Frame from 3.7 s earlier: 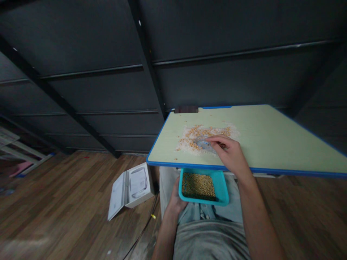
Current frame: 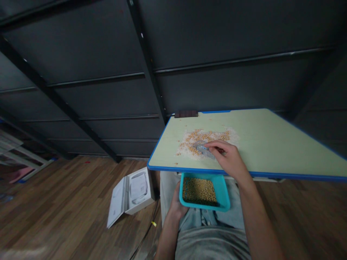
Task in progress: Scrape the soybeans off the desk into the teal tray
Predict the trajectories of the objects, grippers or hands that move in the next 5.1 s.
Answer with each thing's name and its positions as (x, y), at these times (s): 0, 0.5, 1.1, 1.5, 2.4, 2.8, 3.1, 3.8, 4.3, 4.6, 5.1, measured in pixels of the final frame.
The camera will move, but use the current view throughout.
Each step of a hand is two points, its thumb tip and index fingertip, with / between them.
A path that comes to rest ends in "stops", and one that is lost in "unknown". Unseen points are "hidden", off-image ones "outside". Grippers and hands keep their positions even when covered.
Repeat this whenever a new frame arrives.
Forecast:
clear plastic protractor: (203, 149) (205, 149) (201, 151) (199, 153) (196, 157) (195, 158) (195, 159) (195, 159) (194, 159) stops
right hand: (211, 148)/(204, 148) (211, 148)/(204, 147) (209, 150)/(202, 150) (207, 151)/(200, 151) (205, 156)/(197, 156) (205, 156)/(197, 157) (205, 157)/(197, 158) (204, 157)/(197, 158) (203, 158)/(195, 155) stops

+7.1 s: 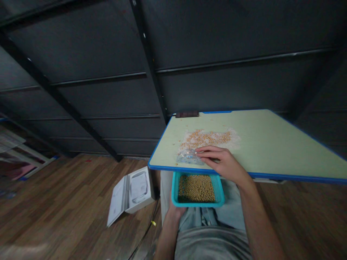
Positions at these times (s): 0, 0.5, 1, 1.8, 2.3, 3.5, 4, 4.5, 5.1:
clear plastic protractor: (190, 157) (190, 158) (189, 159) (190, 158) (190, 160) (198, 150) (197, 152) (194, 155) (193, 159)
right hand: (202, 158)/(194, 158) (203, 159)/(194, 159) (203, 160)/(194, 160) (204, 159)/(195, 158) (203, 159)/(195, 159) (209, 150)/(202, 148) (207, 153)/(201, 152) (207, 156)/(199, 155) (206, 158)/(198, 158)

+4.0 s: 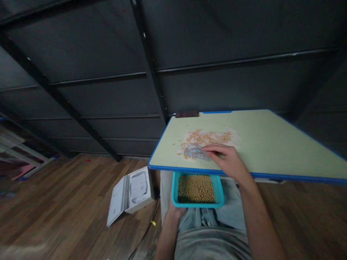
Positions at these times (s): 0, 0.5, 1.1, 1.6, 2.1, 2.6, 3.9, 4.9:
clear plastic protractor: (197, 152) (194, 155) (193, 159) (196, 154) (197, 150) (193, 155) (191, 160) (190, 161)
right hand: (208, 153)/(201, 152) (207, 156)/(199, 155) (206, 158)/(198, 159) (208, 154)/(201, 154) (208, 152)/(202, 153) (206, 155)/(198, 156) (205, 158)/(198, 160) (204, 159)/(199, 161)

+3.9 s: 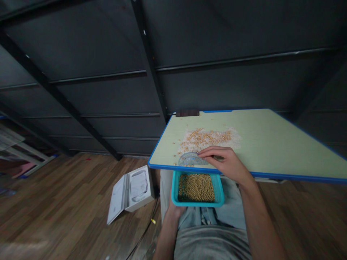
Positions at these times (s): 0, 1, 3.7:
right hand: (205, 157)/(198, 159) (204, 159)/(199, 160) (195, 161)/(190, 152)

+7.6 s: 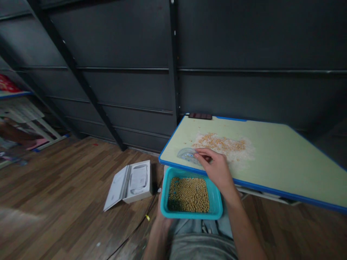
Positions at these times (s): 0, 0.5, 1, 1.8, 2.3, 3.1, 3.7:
teal plastic tray: (191, 194) (199, 196) (201, 197) (203, 199) stops
clear plastic protractor: (189, 155) (198, 148) (197, 161) (210, 151) (252, 147) (253, 149) (246, 149)
left hand: (174, 189)/(174, 189) (185, 188)/(187, 186) unknown
right hand: (196, 155)/(194, 152) (206, 151)/(202, 148) (204, 161)/(200, 158) (219, 151)/(216, 149) (261, 150)/(263, 144) (256, 151)/(252, 147) (251, 151)/(246, 148)

